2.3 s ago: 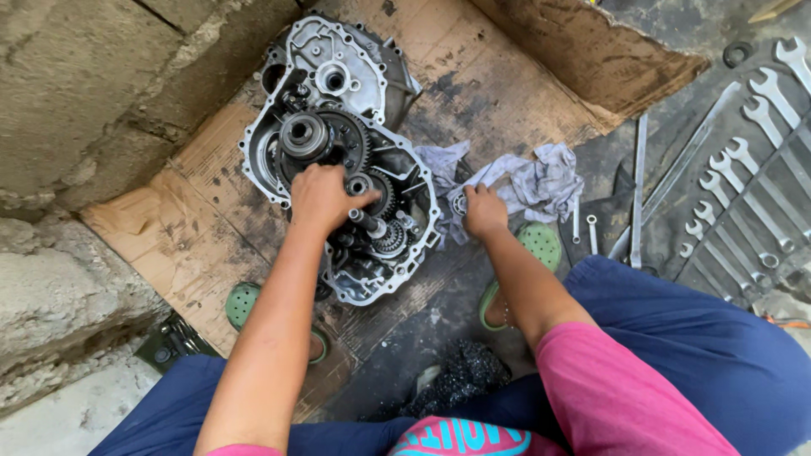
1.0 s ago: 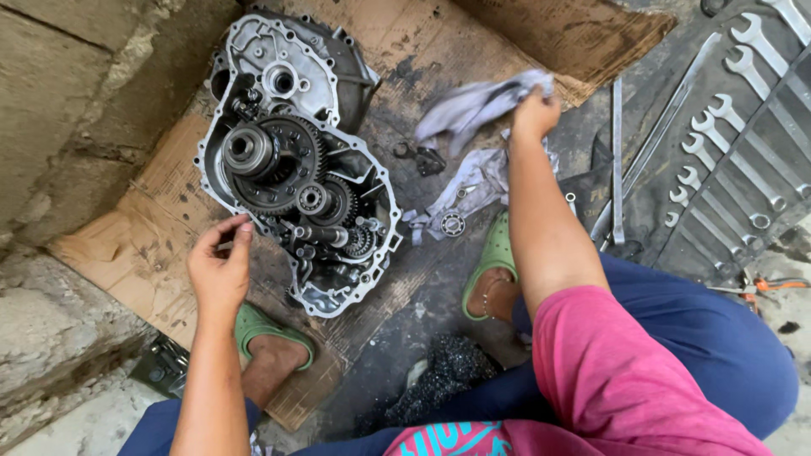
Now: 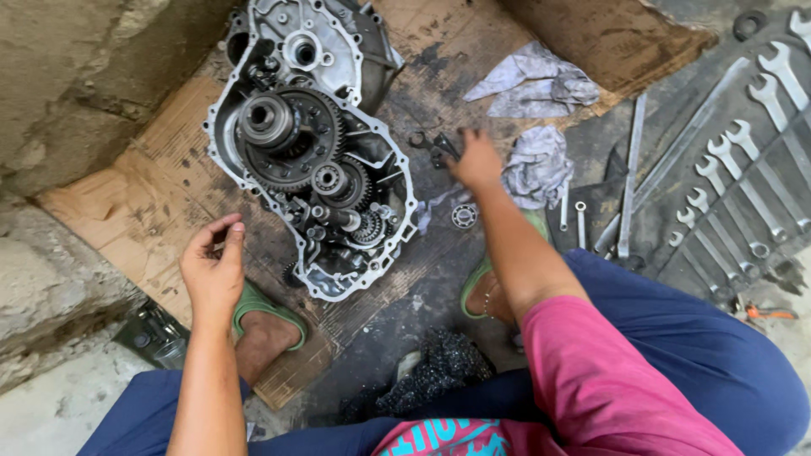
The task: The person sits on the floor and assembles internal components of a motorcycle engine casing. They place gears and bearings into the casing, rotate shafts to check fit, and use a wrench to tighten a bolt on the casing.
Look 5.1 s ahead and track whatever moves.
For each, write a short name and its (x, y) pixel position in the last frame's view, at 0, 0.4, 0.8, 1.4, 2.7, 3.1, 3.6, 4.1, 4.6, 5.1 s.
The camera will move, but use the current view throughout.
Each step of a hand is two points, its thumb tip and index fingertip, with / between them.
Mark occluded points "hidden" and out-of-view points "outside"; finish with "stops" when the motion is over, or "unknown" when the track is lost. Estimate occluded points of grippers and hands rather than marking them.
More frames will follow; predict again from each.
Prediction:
dark metal shift fork bracket: (437, 147) (445, 159) (373, 89) (362, 232) (433, 186) (423, 185) (440, 148) (402, 173) (393, 176) (417, 180)
short metal pin: (218, 244) (153, 262) hidden hidden (240, 240) (254, 239) (261, 245) (282, 240) (288, 245) (288, 245)
left hand: (239, 226)/(236, 219) (178, 239)/(176, 227) (259, 192)/(261, 169) (335, 258)/(328, 226) (259, 226)/(263, 219) (274, 229)/(276, 222) (281, 236)/(283, 227) (300, 236)/(299, 228) (307, 241)/(306, 232) (307, 240)/(306, 233)
right hand: (440, 158)/(459, 124) (422, 144)/(433, 144) (398, 119)/(359, 98) (388, 215)/(370, 196) (412, 218)/(428, 179) (407, 211)/(417, 169) (418, 163)/(431, 140) (393, 197)/(391, 159) (395, 180)/(376, 166) (414, 171)/(405, 168)

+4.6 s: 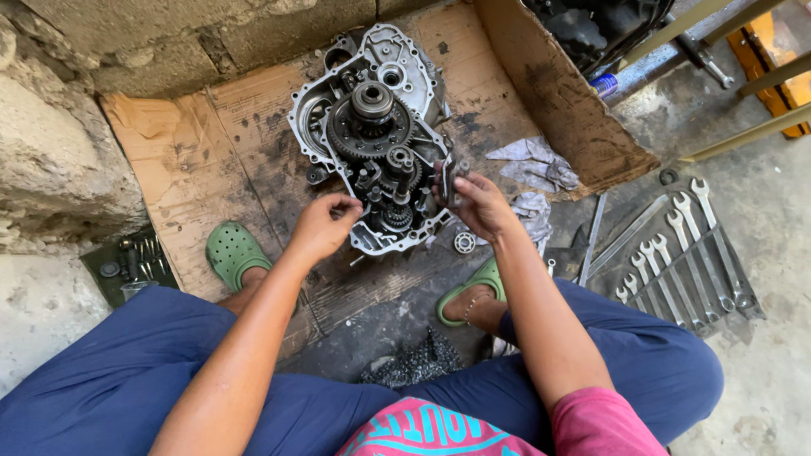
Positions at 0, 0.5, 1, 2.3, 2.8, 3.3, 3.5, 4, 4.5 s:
dark metal shift fork bracket: (451, 181) (463, 193) (470, 195) (452, 170) (447, 161) (450, 167) (452, 171) (458, 179) (455, 178)
left hand: (360, 211)/(357, 206) (358, 211)/(355, 208) (357, 216)/(355, 212) (352, 218)/(340, 212) (347, 207)/(349, 215) (348, 212)/(351, 225) (352, 216)/(356, 229) stops
right hand: (458, 181)/(441, 170) (468, 183)/(457, 182) (469, 202)/(471, 193) (448, 165)/(454, 162) (445, 154)/(454, 152) (448, 163)/(455, 160) (451, 169)/(458, 167) (459, 175)/(467, 174) (455, 177)/(462, 176)

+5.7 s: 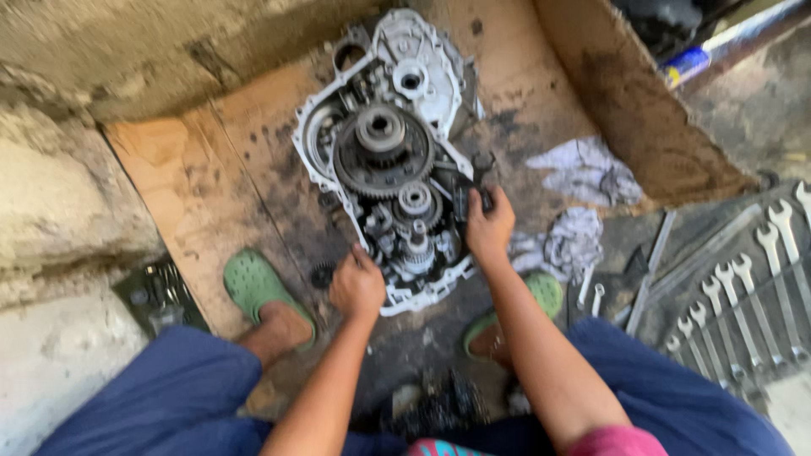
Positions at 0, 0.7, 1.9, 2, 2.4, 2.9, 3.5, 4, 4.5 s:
open aluminium engine casing with gears: (390, 162) (400, 174) stops
dark metal shift fork bracket: (479, 187) (423, 44) stops
left hand: (359, 245)/(362, 258) (370, 261)/(374, 271) stops
right hand: (474, 190)/(483, 186) (420, 39)/(424, 30) (429, 50)/(432, 40) (428, 49)/(432, 40) (425, 47)/(429, 40) (426, 46)/(430, 41) (423, 45)/(430, 43) (424, 47)/(436, 47) (426, 49)/(439, 45)

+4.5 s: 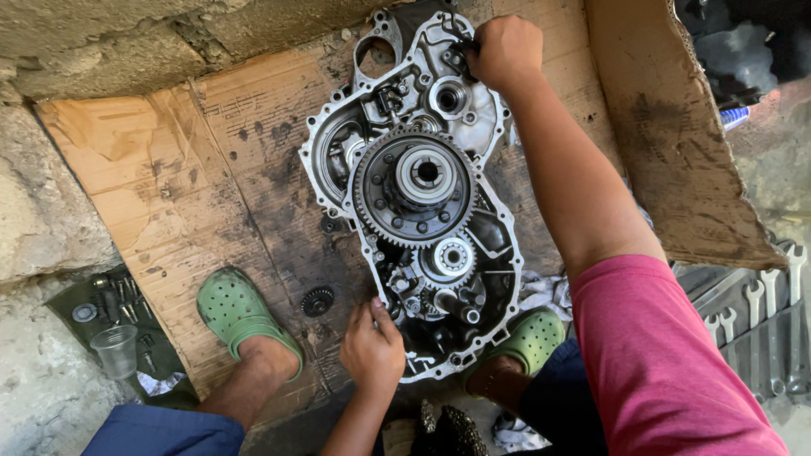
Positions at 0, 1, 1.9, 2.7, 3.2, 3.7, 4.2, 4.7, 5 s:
open aluminium engine casing with gears: (416, 200) (416, 199) (388, 202) (392, 206) (397, 206) (402, 205) (403, 203) (399, 199) (395, 198)
dark metal shift fork bracket: (463, 49) (461, 49) (491, 87) (452, 49) (454, 53) (453, 52) (455, 49) (459, 51) (462, 42)
left hand: (379, 301)/(380, 308) (375, 300)/(373, 305) (340, 311)/(341, 310) (348, 313)/(348, 316) (353, 313)/(349, 312) (357, 310)/(358, 313) (357, 308)/(357, 312) (352, 309)/(350, 309) (348, 303)/(347, 299)
right hand: (465, 50)/(481, 48) (461, 43)/(473, 41) (499, 90)/(503, 97) (454, 58)/(460, 50) (454, 61)/(464, 56) (456, 63)/(467, 53) (457, 60)/(468, 53) (464, 34)/(471, 43) (460, 47)/(466, 38)

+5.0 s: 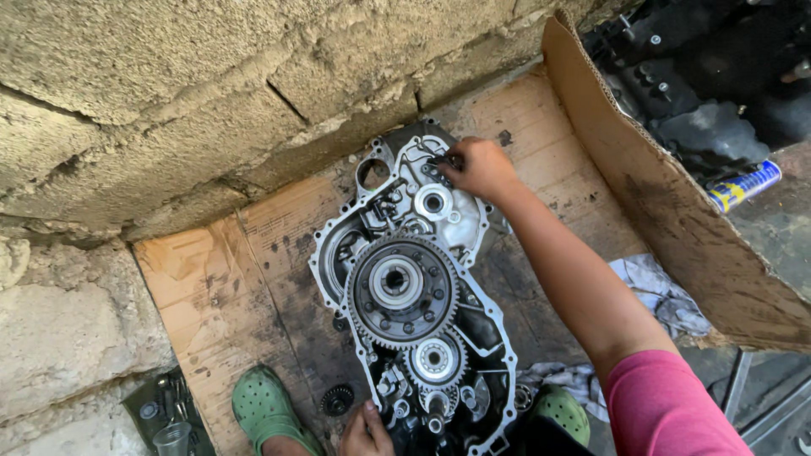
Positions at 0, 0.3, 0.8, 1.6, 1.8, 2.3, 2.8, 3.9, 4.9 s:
open aluminium engine casing with gears: (412, 294) (412, 294) (408, 290) (411, 295) (413, 293) (413, 298) (411, 297) (411, 300) (414, 274)
dark metal shift fork bracket: (444, 162) (461, 168) (455, 169) (459, 173) (443, 172) (436, 176) (434, 167) (434, 170) (510, 173)
left hand: (368, 402)/(370, 397) (368, 401)/(367, 396) (367, 399)/(367, 396) (371, 398)/(376, 400) (372, 402)/(378, 405) (372, 404)/(377, 407) (370, 404)/(375, 407) (369, 405)/(373, 408) (370, 363)/(372, 366)
right hand: (442, 166)/(447, 158) (450, 168)/(447, 165) (472, 184)/(461, 172) (460, 181)/(457, 168) (447, 179)/(454, 168) (434, 180)/(442, 171) (429, 176)/(437, 168) (433, 178)/(441, 171) (510, 172)/(496, 160)

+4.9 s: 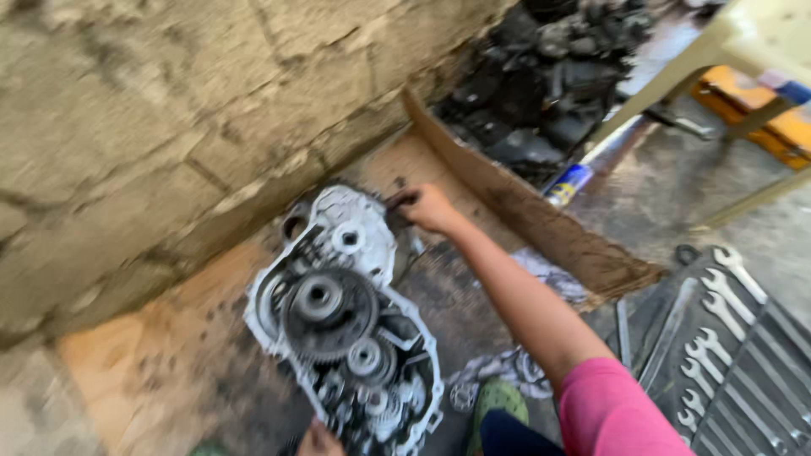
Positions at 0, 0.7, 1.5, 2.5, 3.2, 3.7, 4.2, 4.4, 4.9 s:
open aluminium engine casing with gears: (345, 317) (341, 327) (344, 336) (345, 335) (344, 334) (344, 335) (343, 336) (342, 335) (345, 329)
dark metal shift fork bracket: (397, 210) (363, 221) (349, 215) (346, 215) (345, 215) (345, 214) (349, 214) (349, 215) (357, 222)
short metal pin: hidden (317, 450) outside outside outside outside outside outside outside
left hand: (316, 410)/(319, 418) (316, 426)/(324, 433) (316, 443)/(321, 447) stops
right hand: (396, 209)/(384, 203) (356, 215)/(355, 210) (344, 214)/(353, 208) (353, 214)/(351, 202) (353, 213)/(350, 203) (352, 215)/(351, 203) (353, 219)/(356, 206) (354, 222)/(356, 209) (362, 232)/(365, 218)

